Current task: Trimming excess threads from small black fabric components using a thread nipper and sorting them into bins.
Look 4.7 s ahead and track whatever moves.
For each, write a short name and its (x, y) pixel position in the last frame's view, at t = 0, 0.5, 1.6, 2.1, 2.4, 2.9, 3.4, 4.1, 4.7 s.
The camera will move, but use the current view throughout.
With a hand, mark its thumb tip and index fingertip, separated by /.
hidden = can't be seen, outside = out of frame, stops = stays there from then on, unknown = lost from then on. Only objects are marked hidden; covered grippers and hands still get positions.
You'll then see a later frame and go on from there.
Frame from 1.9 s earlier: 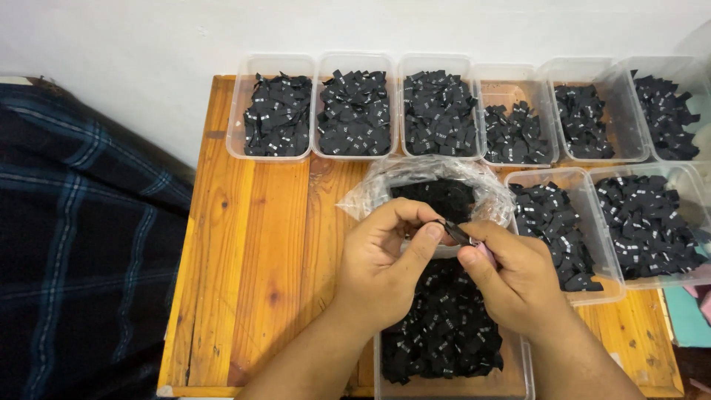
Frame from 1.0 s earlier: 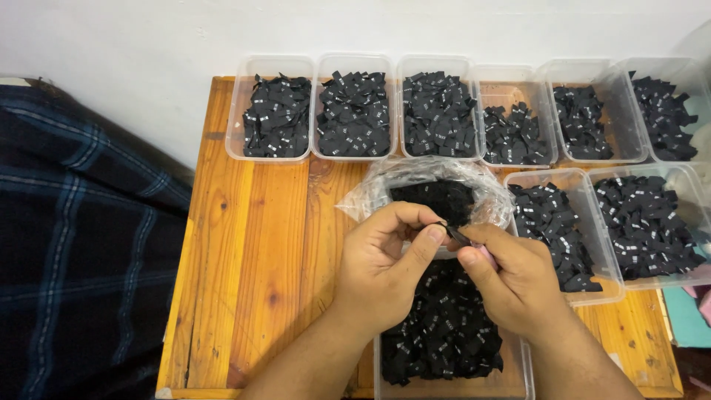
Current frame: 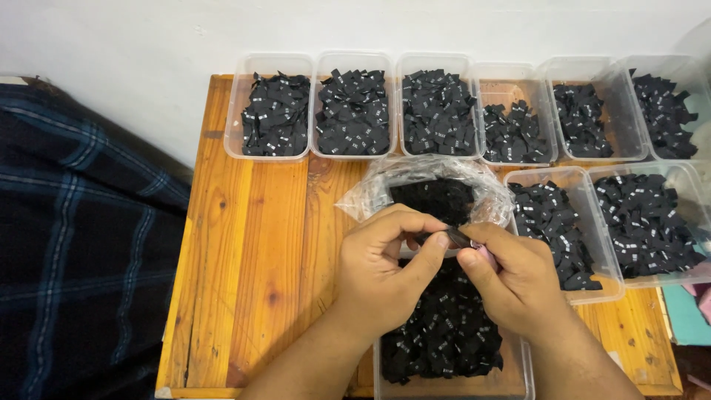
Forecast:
pink-handled thread nipper: (475, 246) (474, 245) (486, 236) (480, 251) (483, 250) (488, 253) (508, 252) stops
small black fabric label: (428, 236) (426, 238) (438, 215) (374, 171) (269, 149) hidden hidden hidden hidden
small black fabric label: hidden hidden hidden hidden hidden hidden hidden (459, 284) (463, 269)
left hand: (443, 235)/(445, 232) (442, 237)/(446, 235) (433, 226)/(441, 201) (368, 188)/(363, 175) (280, 145)/(283, 138) (332, 161)/(337, 144) (435, 295)/(431, 300) (468, 298)/(468, 277) (466, 283)/(468, 256)
right hand: (468, 251)/(455, 239) (466, 252)/(453, 241) (480, 241)/(465, 230) (471, 262)/(471, 228) (474, 260)/(475, 227) (475, 262)/(474, 230) (498, 260)/(487, 228) (499, 260)/(481, 234) (504, 257)/(485, 235)

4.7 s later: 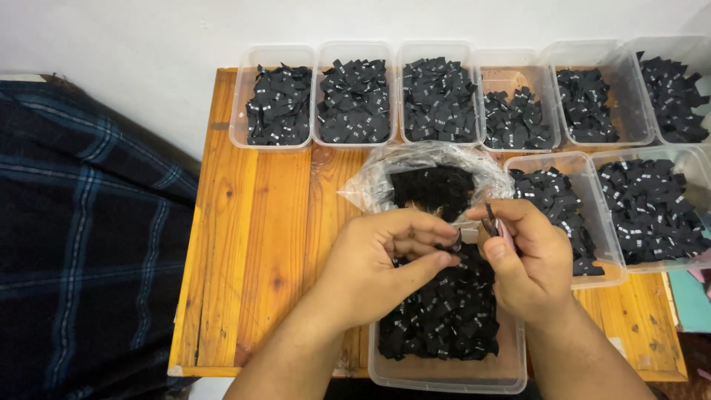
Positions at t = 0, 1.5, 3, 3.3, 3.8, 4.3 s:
pink-handled thread nipper: (499, 229) (503, 242) stops
left hand: (453, 260)/(456, 234) (449, 248)/(451, 248) (449, 246)/(451, 248) (455, 253)/(457, 241) (452, 250)/(455, 249) (454, 251)/(454, 248)
right hand: (493, 236)/(476, 216) (472, 239)/(472, 240) stops

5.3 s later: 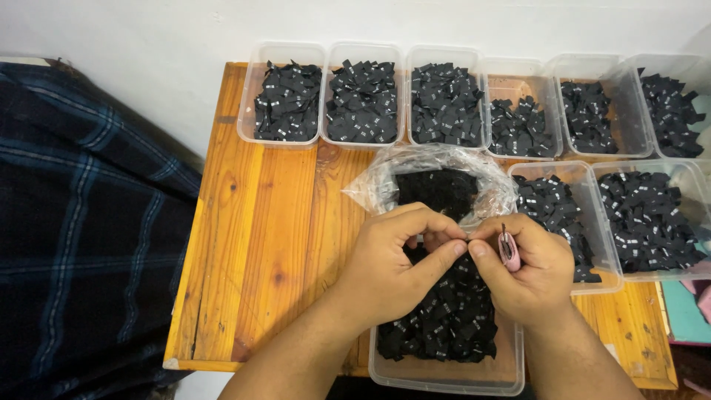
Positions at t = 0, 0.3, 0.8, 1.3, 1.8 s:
pink-handled thread nipper: (507, 248) (504, 247) (504, 247) (499, 247) (473, 235)
small black fabric label: (467, 241) (465, 239) (465, 239) (439, 211) (439, 213)
left hand: (461, 245)/(463, 242) (459, 244)/(459, 241) (459, 242)/(460, 242) (431, 216)/(433, 213) (430, 216)/(436, 209)
right hand: (477, 241)/(477, 241) (475, 241)/(476, 239) (475, 241)/(478, 238) (479, 257)/(473, 231) (464, 245)/(462, 217)

